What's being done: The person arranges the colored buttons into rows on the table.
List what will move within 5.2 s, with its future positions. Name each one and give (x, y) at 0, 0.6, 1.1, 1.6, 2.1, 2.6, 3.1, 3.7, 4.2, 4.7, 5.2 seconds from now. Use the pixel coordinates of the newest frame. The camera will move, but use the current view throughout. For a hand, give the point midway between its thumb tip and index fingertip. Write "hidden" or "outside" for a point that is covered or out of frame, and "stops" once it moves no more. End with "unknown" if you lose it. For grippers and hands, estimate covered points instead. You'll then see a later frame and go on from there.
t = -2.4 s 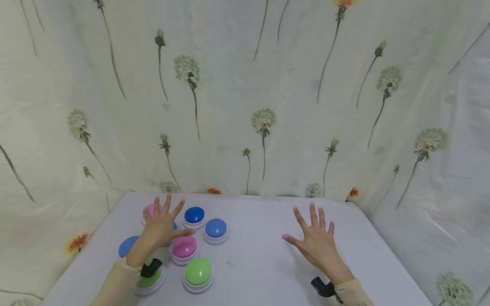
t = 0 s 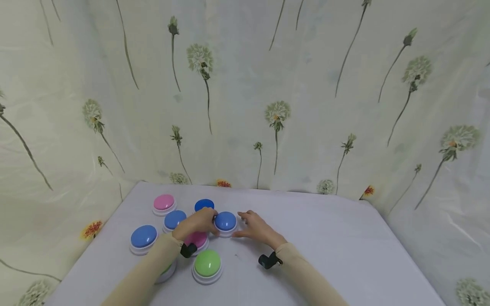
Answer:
light blue button with white base: (225, 223) (225, 224) (229, 223) (241, 228) (255, 229) (258, 221) (254, 224) stops
left hand: (230, 223) (230, 224) (233, 223) (246, 228) (259, 229) (262, 222) (258, 223) (256, 224) (256, 221) (254, 219) (247, 230)
right hand: (245, 222) (239, 223) (243, 222) (255, 228) (268, 228) (272, 221) (268, 222) (266, 224) (266, 221) (263, 218) (260, 230)

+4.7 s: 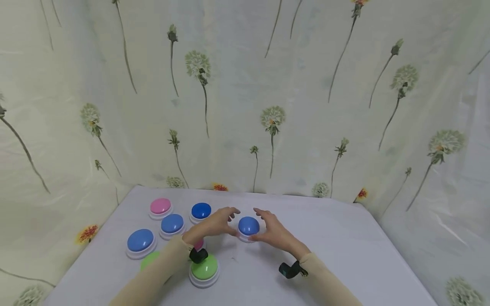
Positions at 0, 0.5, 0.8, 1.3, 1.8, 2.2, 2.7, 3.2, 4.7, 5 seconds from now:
green button with white base: (204, 269) (204, 269) (204, 269) (204, 269) (204, 269) (204, 269) (204, 267) (206, 269) (264, 258) (274, 255)
left hand: (250, 221) (244, 232) (233, 248) (210, 257) (204, 263) (207, 268) (210, 267) (212, 268) (267, 256) (276, 253)
right hand: (260, 221) (256, 232) (256, 242) (258, 255) (242, 259) (230, 258) (220, 264) (221, 266) (276, 256) (285, 252)

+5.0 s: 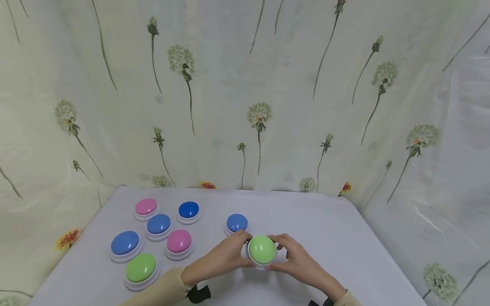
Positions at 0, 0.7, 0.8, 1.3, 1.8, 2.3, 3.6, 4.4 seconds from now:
green button with white base: (262, 251) (270, 235) (271, 235) (270, 231) stops
left hand: (264, 249) (273, 237) (273, 236) (271, 229) (271, 226) (271, 225) (241, 261) (198, 247)
right hand: (273, 247) (284, 233) (284, 232) (284, 230) (284, 227) (284, 226) (252, 256) (223, 252)

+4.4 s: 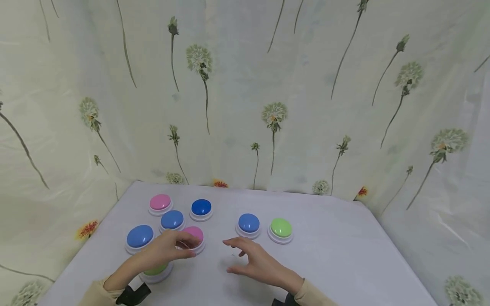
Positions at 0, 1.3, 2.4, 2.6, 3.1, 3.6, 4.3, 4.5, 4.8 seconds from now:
pink button with white base: (191, 239) (192, 239) (200, 245) (208, 248) (236, 253) (264, 264) (300, 279) (308, 279) (311, 277)
left hand: (210, 245) (197, 241) (206, 247) (213, 250) (240, 255) (267, 265) (299, 279) (306, 277) (310, 276)
right hand: (235, 252) (210, 240) (218, 243) (224, 247) (250, 253) (277, 265) (315, 280) (321, 280) (326, 280)

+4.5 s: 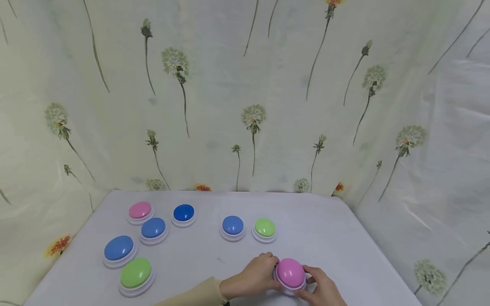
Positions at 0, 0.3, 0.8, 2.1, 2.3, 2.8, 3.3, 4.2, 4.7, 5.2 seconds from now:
pink button with white base: (291, 275) (294, 273) (296, 271) (297, 233) stops
left hand: (290, 273) (294, 272) (292, 275) (303, 248) (303, 249) (294, 266) (269, 297) (212, 304) (165, 260) (141, 254)
right hand: (304, 275) (309, 274) (310, 277) (313, 236) (313, 236) (307, 256) (281, 281) (232, 293) (208, 258) (179, 258)

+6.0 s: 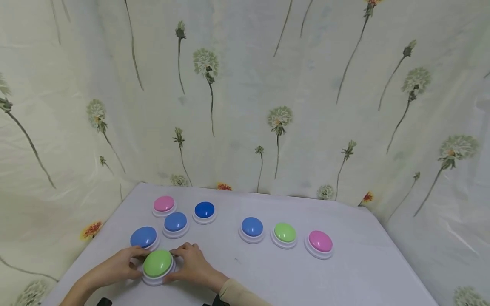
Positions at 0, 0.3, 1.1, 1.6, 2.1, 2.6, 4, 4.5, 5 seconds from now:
green button with white base: (158, 265) (159, 265) (179, 267) (212, 271) (250, 281) (284, 284) (327, 299) (334, 299) (350, 289)
left hand: (162, 261) (164, 263) (185, 264) (218, 268) (255, 277) (287, 278) (326, 294) (333, 292) (344, 283)
right hand: (178, 262) (179, 262) (197, 263) (228, 267) (265, 279) (297, 283) unknown

